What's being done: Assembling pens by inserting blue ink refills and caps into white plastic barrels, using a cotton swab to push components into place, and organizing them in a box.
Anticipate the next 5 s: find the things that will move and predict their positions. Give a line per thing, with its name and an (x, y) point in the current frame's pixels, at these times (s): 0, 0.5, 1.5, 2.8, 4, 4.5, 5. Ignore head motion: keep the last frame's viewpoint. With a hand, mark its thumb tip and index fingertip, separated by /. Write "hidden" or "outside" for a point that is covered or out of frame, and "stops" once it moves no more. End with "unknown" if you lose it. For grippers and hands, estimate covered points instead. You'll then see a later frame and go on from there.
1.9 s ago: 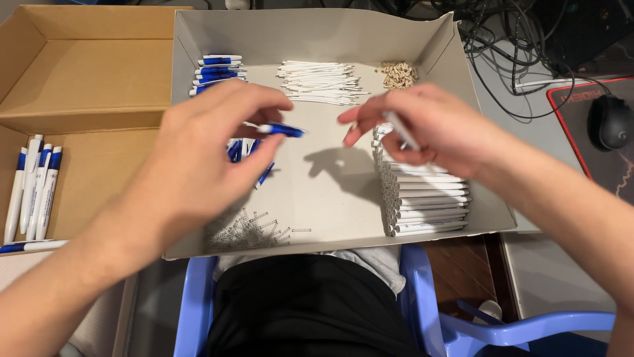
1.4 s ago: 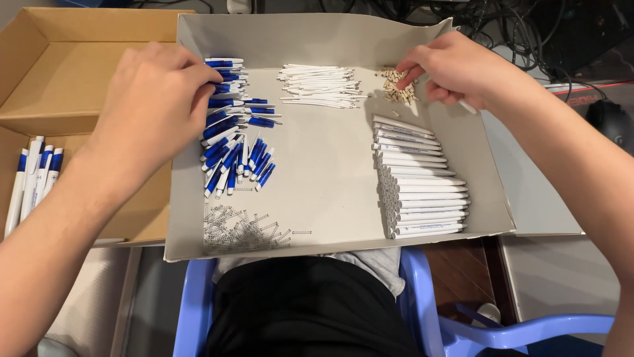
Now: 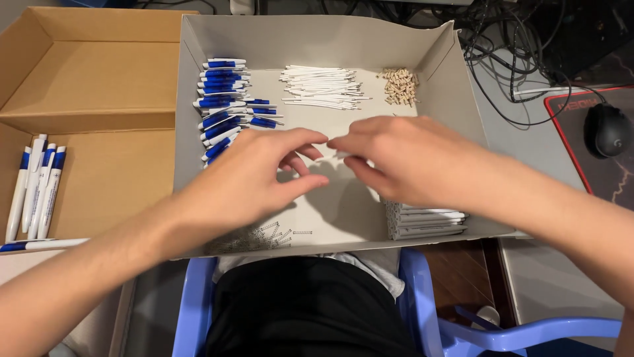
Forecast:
white pen barrel: (343, 155) (357, 161) (364, 168) (250, 205) (419, 167) stops
thin white ink refill: hidden (322, 172) (300, 181) (274, 98) hidden hidden hidden
left hand: (325, 180)/(330, 145) (300, 179)/(313, 182) (264, 187)/(274, 189) (240, 100)/(243, 117) (270, 60)/(281, 66) unknown
right hand: (352, 166)/(334, 152) (363, 171)/(350, 160) (348, 175)/(351, 176) (256, 216)/(253, 213) (420, 171)/(408, 170) (419, 176)/(410, 173) (420, 169)/(411, 167)

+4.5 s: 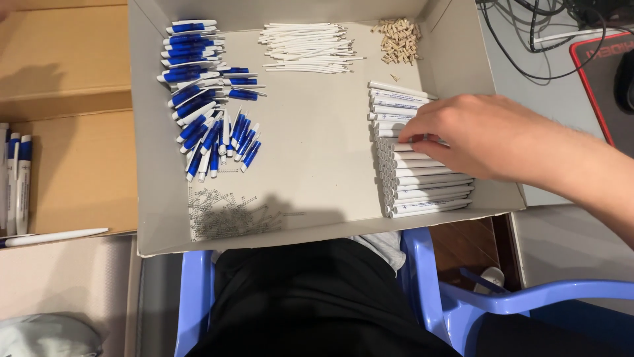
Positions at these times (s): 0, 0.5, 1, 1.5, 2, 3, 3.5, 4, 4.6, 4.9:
white printed pen barrel: (23, 195) (23, 195) (18, 194) (190, 165) (318, 144) (325, 153) (328, 155) (331, 165) (329, 163) (345, 159)
blue and white pen cap: (26, 149) (26, 149) (36, 147) (114, 146) (250, 145) (286, 161) (283, 167) (285, 173) stops
right hand: (416, 146)/(406, 143) (416, 140)/(406, 137) (416, 136)/(411, 135) (437, 101)/(424, 103) (356, 142)/(334, 129) (354, 144)/(363, 165) (350, 152)/(357, 161) (350, 159)/(352, 165) (349, 161)/(350, 166) (351, 169)/(357, 160)

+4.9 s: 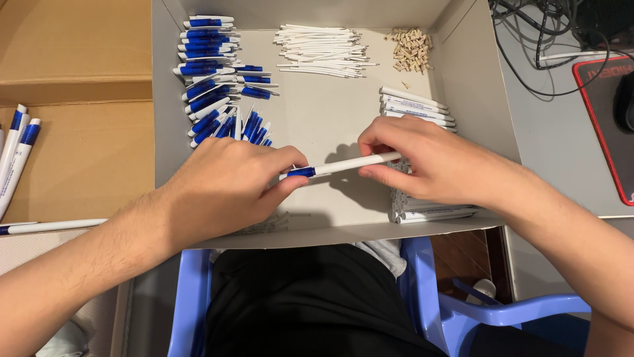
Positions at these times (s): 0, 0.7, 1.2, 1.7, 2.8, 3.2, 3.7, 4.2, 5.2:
white printed pen barrel: (355, 163) (354, 168) (355, 170) (354, 170) (356, 170) (357, 160) (352, 161) (347, 161) (360, 146)
blue and white pen cap: (300, 173) (301, 175) (301, 175) (302, 175) (302, 176) (307, 172) (308, 173) (307, 172) (287, 165)
left hand: (298, 178)/(295, 172) (300, 180)/(297, 171) (301, 182)/(297, 171) (302, 183)/(296, 172) (301, 183)/(296, 172) (296, 177)/(285, 183) (296, 178)/(298, 181) (296, 179)/(305, 174) (274, 173)/(282, 166)
right hand: (364, 172)/(370, 164) (363, 176)/(356, 168) (363, 180)/(359, 171) (362, 182)/(362, 172) (363, 177)/(370, 175) (365, 171)/(365, 158) (363, 171)/(350, 156) (363, 166)/(353, 155) (368, 152)/(361, 142)

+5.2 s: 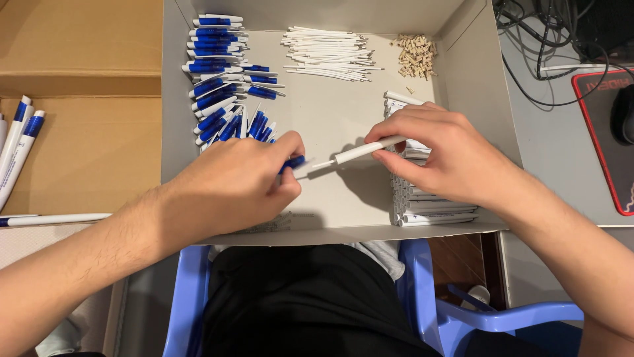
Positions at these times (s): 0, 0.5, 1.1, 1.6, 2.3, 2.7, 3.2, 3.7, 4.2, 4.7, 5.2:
white printed pen barrel: (368, 149) (361, 155) (376, 156) (408, 146) (455, 192) (452, 196) (440, 196) hidden hidden hidden hidden
blue and white pen cap: (294, 165) (291, 152) (292, 159) (288, 160) (283, 153) (282, 154) (283, 154) (282, 154) (240, 131) (236, 108) (243, 119)
thin white ink refill: (321, 167) (325, 172) (329, 175) (342, 169) (336, 160) (336, 161) (337, 160) (336, 163) (297, 141) (291, 113) (290, 125)
small metal spring: hidden hidden hidden (363, 162) (360, 151) (359, 151) (362, 152) (375, 150) hidden hidden hidden
left hand: (281, 173)/(289, 166) (307, 183)/(293, 170) (306, 185)/(281, 183) (301, 181)/(275, 179) (299, 173)/(276, 175) (299, 173)/(276, 173) (299, 171)/(278, 174) (299, 173)/(273, 171) (256, 152)/(235, 156) (245, 129)/(228, 129) (255, 132)/(231, 127)
right hand: (375, 155)/(368, 144) (372, 161)/(363, 149) (390, 163)/(378, 146) (424, 154)/(419, 138) (459, 201)/(453, 189) (457, 211)/(463, 196) (456, 200)/(463, 190) (380, 143)/(378, 150) (366, 155)/(367, 158) (268, 206)/(269, 216) (294, 139)/(296, 120)

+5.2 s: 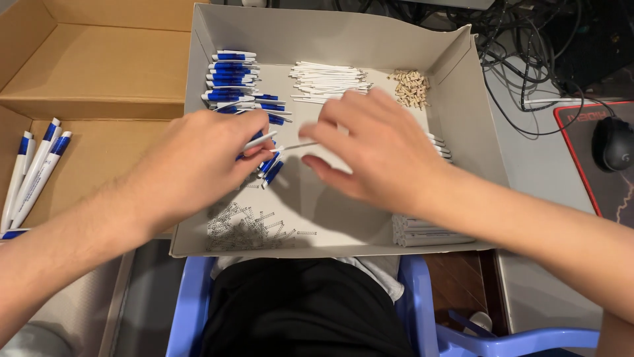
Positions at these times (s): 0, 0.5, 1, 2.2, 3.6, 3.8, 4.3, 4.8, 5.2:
blue and white pen cap: (258, 140) (266, 145) (254, 130) (233, 144) hidden hidden hidden hidden hidden
thin white ink refill: (299, 146) (301, 152) (328, 75) hidden hidden hidden hidden hidden hidden
white pen with blue cap: (41, 179) (41, 179) (41, 179) (41, 179) (28, 179) (36, 179) (51, 63) (341, 182) (348, 179)
left hand: (267, 152)/(247, 147) (286, 162)/(268, 142) (250, 138)/(243, 123) (224, 159)/(213, 139) (60, 157)/(37, 136) (69, 147)/(41, 153) (43, 72)/(26, 36) (302, 192)/(308, 182) (315, 188)/(320, 176)
right hand: (304, 159)/(307, 142) (325, 153)/(328, 152) (358, 76)/(355, 88) (383, 183)/(384, 177) (396, 208)/(399, 205) (396, 205)/(399, 204) (408, 188)/(408, 189) (389, 188)/(375, 171) (391, 172)/(384, 174)

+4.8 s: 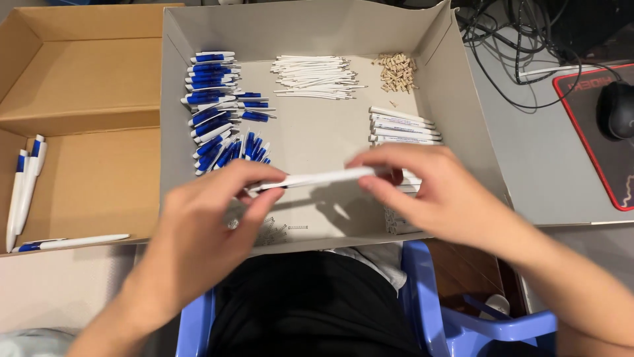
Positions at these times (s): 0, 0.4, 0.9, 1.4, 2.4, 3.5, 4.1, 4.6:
white pen with blue cap: (317, 178) (326, 174) (327, 173) (329, 181) (327, 182) (333, 181) stops
left hand: (274, 192)/(280, 181) (292, 186)/(296, 174) (295, 194)/(292, 175) (293, 191)/(296, 181) (293, 192)/(295, 186) stops
right hand: (364, 180)/(351, 164) (369, 164)/(365, 166) (368, 167)/(366, 173) (373, 174)/(376, 191) (362, 180)/(357, 179) (359, 190)/(359, 173) (360, 189)/(363, 181) (361, 191)/(363, 182)

